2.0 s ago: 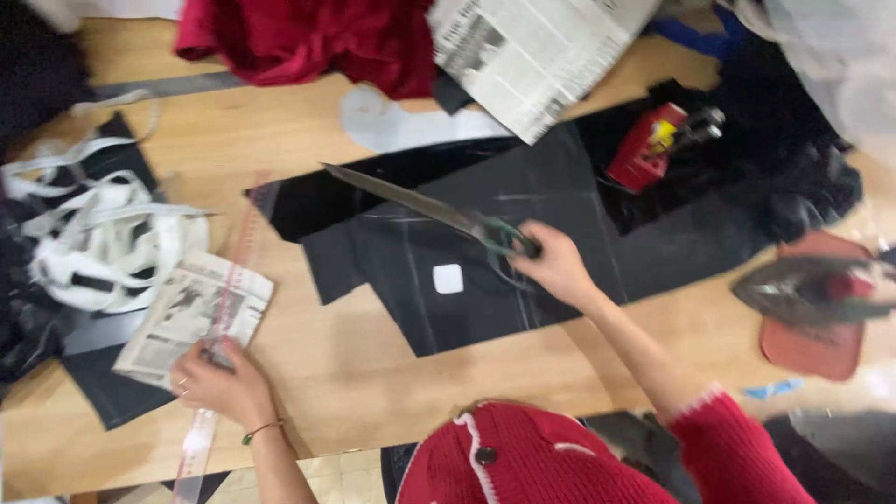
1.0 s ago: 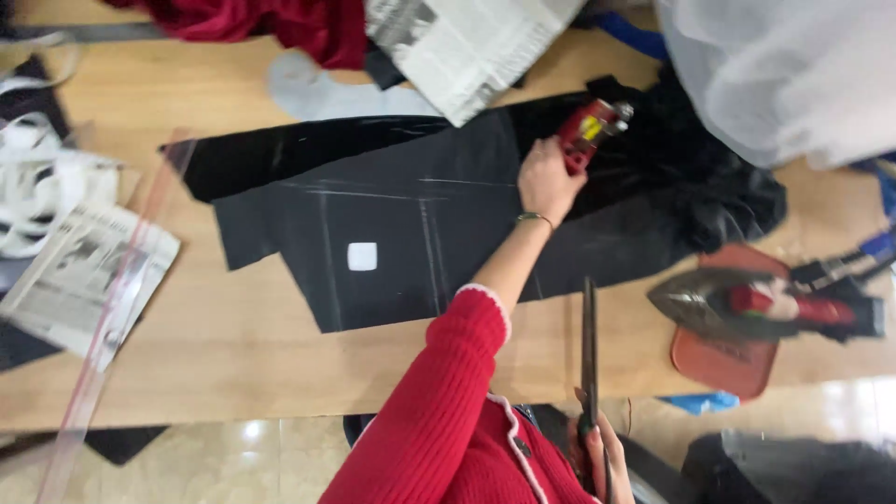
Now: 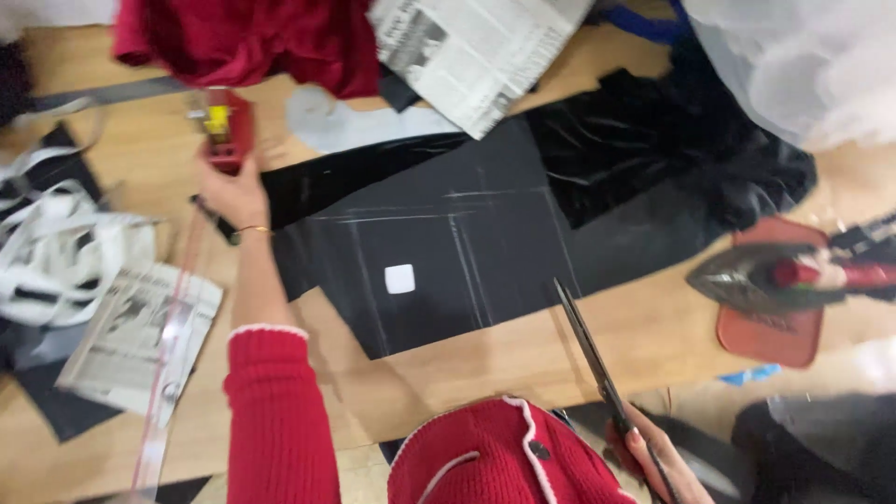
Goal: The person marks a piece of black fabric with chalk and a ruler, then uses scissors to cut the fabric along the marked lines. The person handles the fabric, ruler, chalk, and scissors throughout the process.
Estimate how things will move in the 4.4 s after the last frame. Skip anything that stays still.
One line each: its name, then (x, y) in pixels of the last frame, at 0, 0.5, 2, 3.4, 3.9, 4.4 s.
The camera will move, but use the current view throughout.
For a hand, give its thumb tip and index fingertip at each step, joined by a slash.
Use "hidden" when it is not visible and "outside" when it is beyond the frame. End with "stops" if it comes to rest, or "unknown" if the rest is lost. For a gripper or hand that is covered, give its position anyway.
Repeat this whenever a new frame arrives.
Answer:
large green-handled scissors: (610, 395) (640, 395) (610, 324) (573, 270) (581, 274) (605, 190)
left hand: (250, 153)/(209, 137) (531, 312)/(537, 291) (563, 299)/(569, 288) (558, 293)/(569, 284) (556, 294)/(569, 284) (498, 246)/(463, 210)
right hand: (631, 430)/(601, 405) (664, 427)/(625, 399) (605, 333)/(595, 322) (571, 273)/(563, 289) (590, 284)/(577, 296) (595, 217)/(618, 205)

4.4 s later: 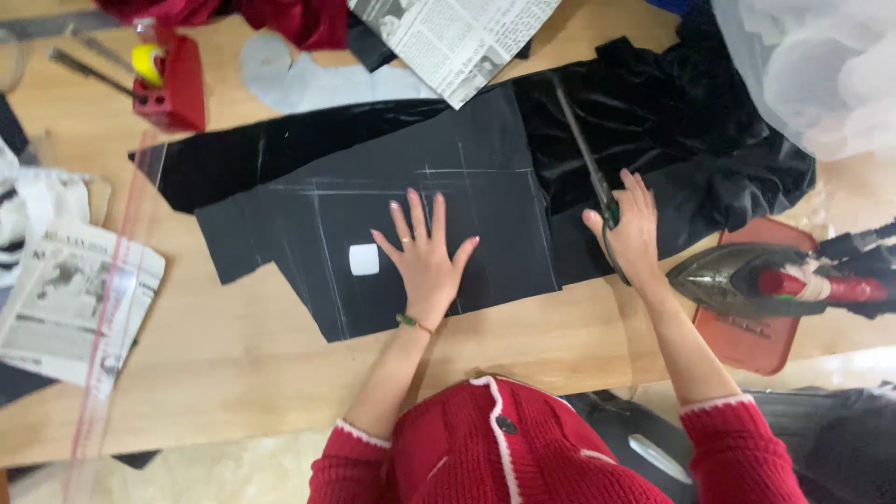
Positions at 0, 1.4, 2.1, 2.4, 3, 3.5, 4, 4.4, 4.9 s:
large green-handled scissors: (596, 182) (612, 311) (580, 254) (571, 256) (536, 249) (518, 243) (509, 240) (495, 235) (491, 238)
chalk-marked black fabric: (399, 224) (360, 271) stops
crumpled black velvet fabric: (679, 154) (671, 176) stops
left hand: (476, 238)/(440, 196) (485, 325)/(492, 291) (485, 320)/(499, 290) stops
right hand: (583, 212)/(609, 199) (640, 322)/(602, 330) (586, 262)/(563, 247) (570, 272)/(559, 250) (539, 253)/(529, 255) (523, 248)/(522, 257) (505, 246)/(511, 253) (498, 244)/(506, 249) (493, 247)/(499, 252)

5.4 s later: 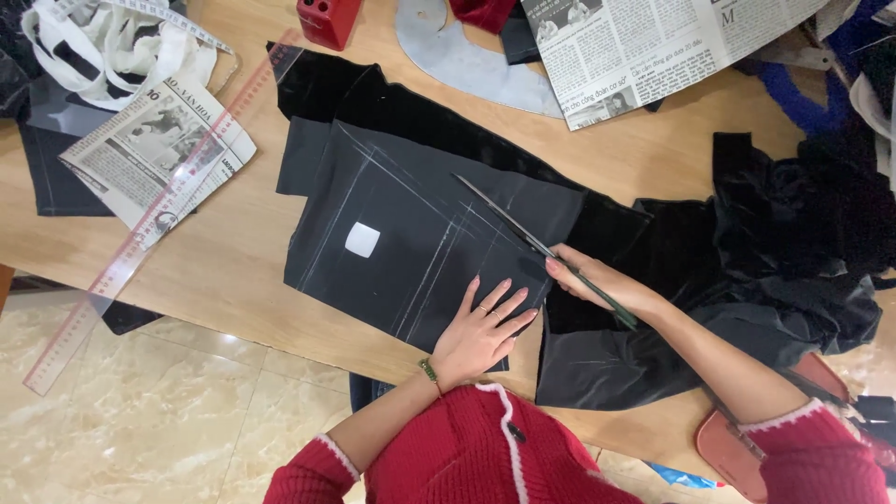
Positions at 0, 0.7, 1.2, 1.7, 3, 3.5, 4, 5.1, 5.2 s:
large green-handled scissors: (543, 251) (512, 283) (467, 243) (462, 252) (663, 285) (741, 257) (670, 335) (471, 421) (472, 419)
chalk-marked black fabric: (417, 235) (385, 226) (376, 223) (376, 222) (395, 243) (431, 254) (429, 240) stops
crumpled black velvet fabric: (770, 263) (770, 263) (770, 263) (770, 263) (754, 274) (797, 268) (748, 302) stops
left hand: (514, 333)/(540, 311) (391, 312)/(401, 302) (378, 307)/(385, 300) (369, 299)/(385, 291) (458, 305)/(481, 273) (520, 297)/(529, 258) (480, 330)/(498, 285) (435, 365)/(460, 350) (435, 365)/(459, 347)
right hand: (545, 256)/(545, 271) (529, 288)/(492, 307) (472, 246)/(449, 262) (470, 266)/(445, 280) (644, 289)/(662, 298) (714, 260)/(740, 278) (676, 358)/(645, 368) (459, 452)/(470, 418) (460, 445)/(472, 411)

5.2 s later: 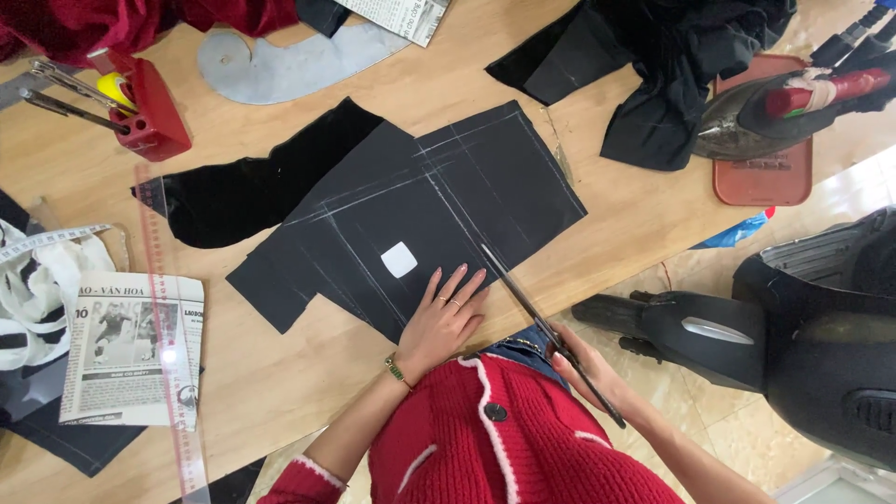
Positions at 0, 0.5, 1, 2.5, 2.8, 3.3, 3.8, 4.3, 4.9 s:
large green-handled scissors: (546, 330) (538, 321) (518, 298) (483, 245) (480, 241) (469, 227) (483, 222) (553, 213) (541, 246)
chalk-marked black fabric: (403, 234) (403, 234) (403, 234) (403, 234) (403, 234) (403, 234) (403, 234) (375, 238) (338, 264)
white square tailor's chalk: (399, 259) (399, 259) (399, 259) (399, 259) (399, 259) (399, 259) (399, 259) (393, 256) (332, 296)
rectangular black fabric panel: hidden hidden hidden hidden hidden hidden (503, 168) (559, 149) (559, 149)
left hand: (484, 317)/(489, 289) (482, 316)/(487, 285) (482, 315)/(488, 286) (477, 313)/(484, 286) (477, 313)/(482, 286) (477, 313)/(481, 285) (481, 315)/(484, 283) (443, 275)/(414, 235) (386, 297)/(349, 266)
right hand: (553, 356)/(541, 325) (544, 342)/(534, 314) (519, 309)/(507, 292) (475, 254)/(482, 249) (482, 246)/(483, 254) (460, 233)/(468, 233) (482, 227)/(480, 231) (563, 209)/(550, 246) (555, 227)/(545, 271)

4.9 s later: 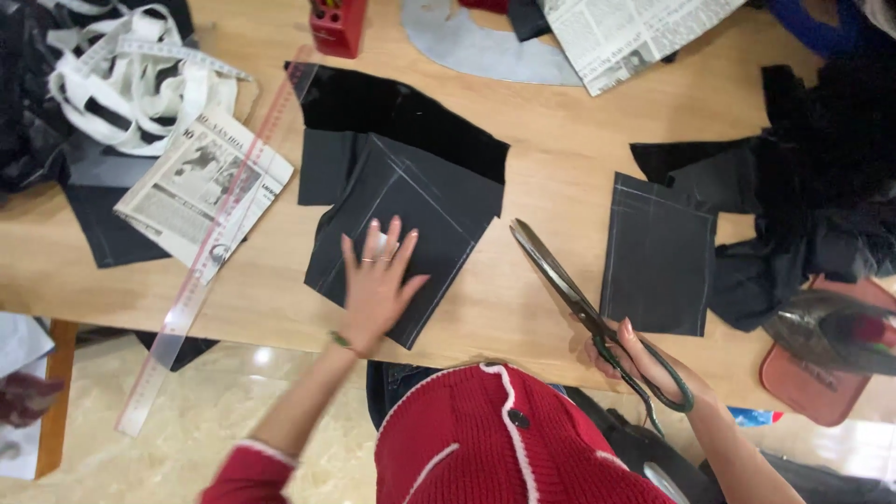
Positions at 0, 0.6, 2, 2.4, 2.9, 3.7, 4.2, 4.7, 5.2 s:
large green-handled scissors: (591, 319) (583, 301) (550, 271) (524, 255) (504, 240) (578, 255) (645, 303) (609, 354) (577, 373)
chalk-marked black fabric: (399, 224) (417, 244) (414, 247) (414, 247) (414, 247) (415, 246) (506, 204) (510, 196) (510, 196)
white square tailor's chalk: (382, 248) (412, 270) (411, 271) (411, 271) (411, 271) (419, 260) (471, 231) (518, 205) (518, 205)
curved black velvet scrap: hidden hidden hidden hidden hidden (417, 128) (417, 128) (416, 103) (413, 105)
left hand: (429, 277)/(417, 233) (480, 298)/(454, 252) (481, 296)/(454, 250) (481, 296)/(453, 250) (480, 297)/(453, 250) (477, 301)/(477, 250) (599, 199)/(579, 158) (449, 113)/(436, 78) (491, 292)/(494, 284)
right hand: (617, 312)/(578, 342) (602, 300)/(567, 314) (555, 280)/(539, 267) (519, 262)/(510, 246) (495, 247)/(485, 239) (602, 265)/(565, 271) (676, 314)/(625, 293) (637, 372)/(604, 396) (597, 398)/(569, 407)

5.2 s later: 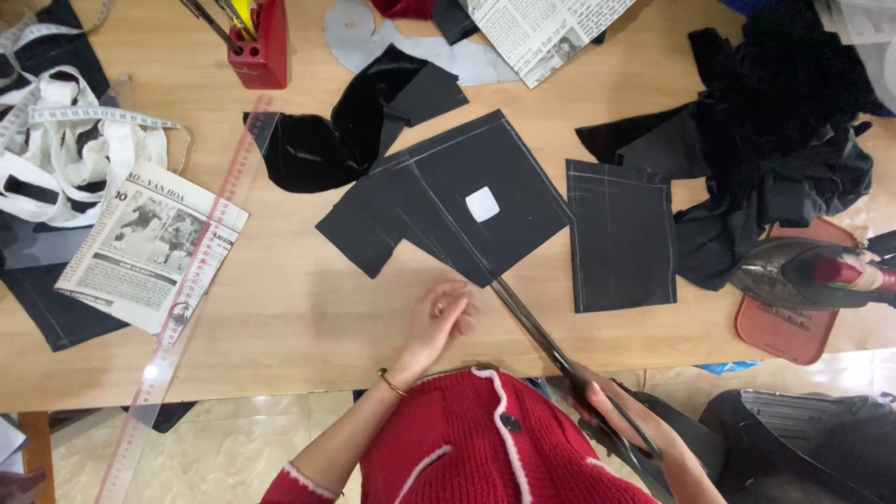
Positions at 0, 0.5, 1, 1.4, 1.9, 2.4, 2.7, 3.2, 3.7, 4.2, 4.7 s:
large green-handled scissors: (563, 364) (557, 352) (539, 337) (533, 331) (512, 302) (496, 284) (481, 263) (472, 250) (462, 239) (456, 232) (558, 259)
chalk-marked black fabric: (469, 199) (468, 197) (468, 198) (467, 199) (468, 199) (465, 198) (464, 195) (464, 192) (460, 190) (466, 179) (480, 179)
small angular black fabric scrap: hidden hidden hidden hidden hidden hidden hidden hidden hidden (384, 220) (363, 205)
left hand: (466, 299)/(468, 289) (482, 272)/(482, 287) (480, 274)/(478, 291) (481, 278)/(479, 289) (481, 280)/(479, 291) (481, 282)/(481, 291) (480, 281)/(483, 289) (478, 282)/(482, 289) (475, 281)/(481, 286) (475, 278)/(480, 286) (353, 242)/(334, 244)
right hand: (585, 386)/(560, 398) (567, 377)/(542, 345) (541, 362)/(526, 323) (539, 339)/(512, 318) (519, 313)/(501, 299) (502, 295)/(486, 285) (493, 275)/(475, 278) (472, 262)/(466, 263) (464, 248)/(458, 261) (463, 234)/(457, 247) (573, 266)/(545, 256)

